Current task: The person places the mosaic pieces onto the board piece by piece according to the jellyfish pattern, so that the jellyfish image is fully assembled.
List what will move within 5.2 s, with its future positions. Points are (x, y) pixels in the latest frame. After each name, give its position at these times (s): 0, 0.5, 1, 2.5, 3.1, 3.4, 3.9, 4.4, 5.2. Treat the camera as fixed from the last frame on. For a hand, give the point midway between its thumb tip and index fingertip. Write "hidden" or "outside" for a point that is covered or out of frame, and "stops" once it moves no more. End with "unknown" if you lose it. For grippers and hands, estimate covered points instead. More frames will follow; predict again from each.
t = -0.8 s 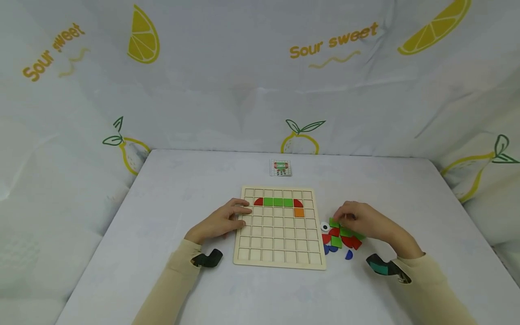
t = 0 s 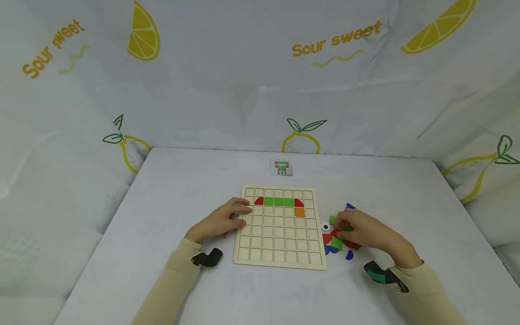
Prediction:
red quarter-circle tile: (336, 231) (336, 222) (326, 206) (300, 222) stops
right hand: (342, 236) (341, 223) (330, 206) (309, 222) (309, 216) (325, 209) (350, 208) (357, 210) (349, 211)

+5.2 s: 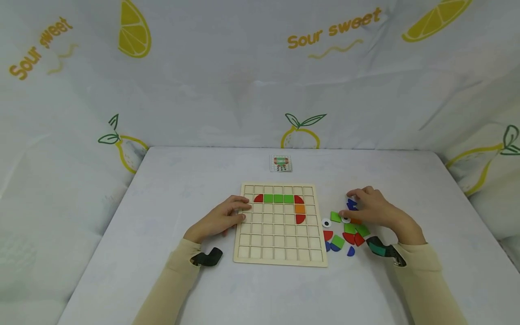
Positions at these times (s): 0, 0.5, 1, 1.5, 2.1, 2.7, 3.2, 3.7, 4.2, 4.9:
orange square tile: (356, 218) (355, 218) (353, 206) (355, 207) (343, 199) (306, 181) (277, 185) (261, 200) (258, 206) (257, 207)
cluster of small blue tiles: (352, 205) (353, 206) (348, 193) stops
right hand: (351, 207) (354, 213) (361, 201) (366, 210) (349, 201) (310, 182) (282, 189) (265, 203) (262, 210) (263, 212)

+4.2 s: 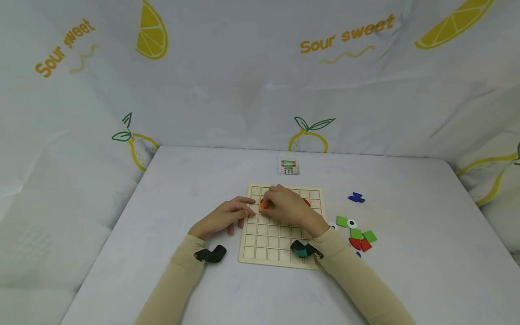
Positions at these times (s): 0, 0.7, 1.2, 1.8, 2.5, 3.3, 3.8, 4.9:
red quarter-circle tile: (334, 239) (334, 239) (334, 239) (334, 239) (334, 239) (334, 239) (334, 239) (323, 217)
right hand: (269, 211) (269, 213) (287, 192) (323, 192) (350, 190) (344, 228) (339, 241) (329, 220)

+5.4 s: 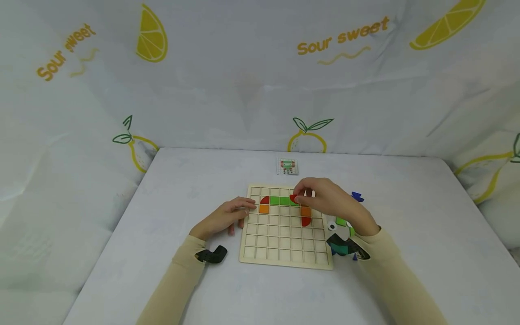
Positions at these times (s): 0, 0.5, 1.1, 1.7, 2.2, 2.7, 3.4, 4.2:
red quarter-circle tile: (294, 198) (278, 194) (264, 206) (263, 217) stops
right hand: (301, 200) (285, 195) (271, 206) (270, 215) (272, 216) (268, 215) (294, 197) (342, 205)

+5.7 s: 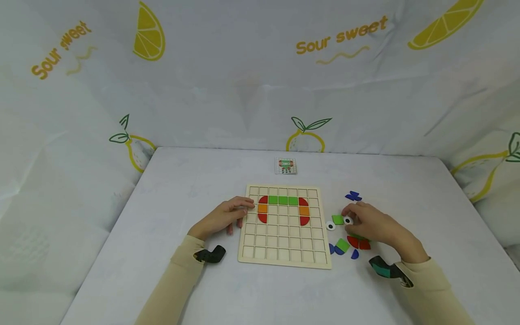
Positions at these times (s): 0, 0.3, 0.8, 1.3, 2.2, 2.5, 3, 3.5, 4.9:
round white eye tile: (348, 220) (347, 217) (323, 204) (303, 201) (293, 210) stops
right hand: (351, 225) (349, 222) (327, 208) (307, 205) (296, 213) (296, 213) (301, 210) (319, 206) (334, 230)

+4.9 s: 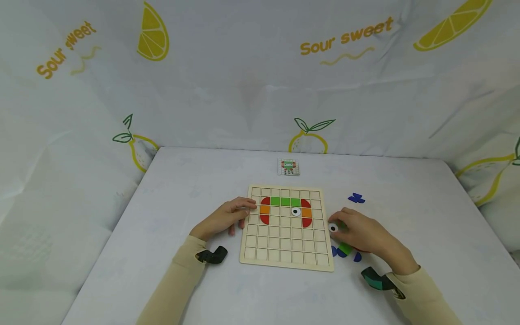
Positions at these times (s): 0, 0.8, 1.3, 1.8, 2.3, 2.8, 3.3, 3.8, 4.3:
round white eye tile: (333, 227) (317, 213) (287, 206) (277, 208) stops
right hand: (336, 233) (320, 218) (291, 210) (281, 211) (281, 212) (281, 212) (279, 213) (278, 214) (284, 211)

